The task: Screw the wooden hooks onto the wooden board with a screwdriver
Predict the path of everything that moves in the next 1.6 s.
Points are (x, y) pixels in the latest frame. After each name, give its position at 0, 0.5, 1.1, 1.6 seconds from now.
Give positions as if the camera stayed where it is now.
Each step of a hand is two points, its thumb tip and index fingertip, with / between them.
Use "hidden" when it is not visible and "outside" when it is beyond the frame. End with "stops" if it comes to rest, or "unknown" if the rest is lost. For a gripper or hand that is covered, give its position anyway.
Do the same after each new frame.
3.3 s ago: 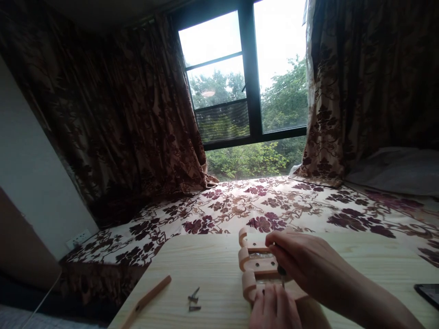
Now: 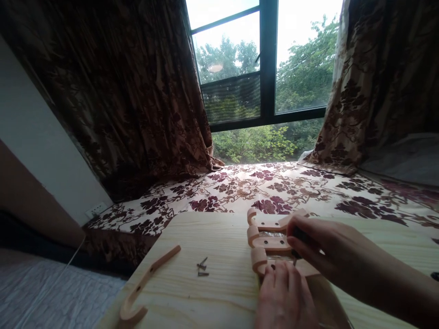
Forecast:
left hand: (302, 285)/(299, 269) (307, 289)/(300, 269) (296, 296)/(296, 267) (298, 297)/(300, 269)

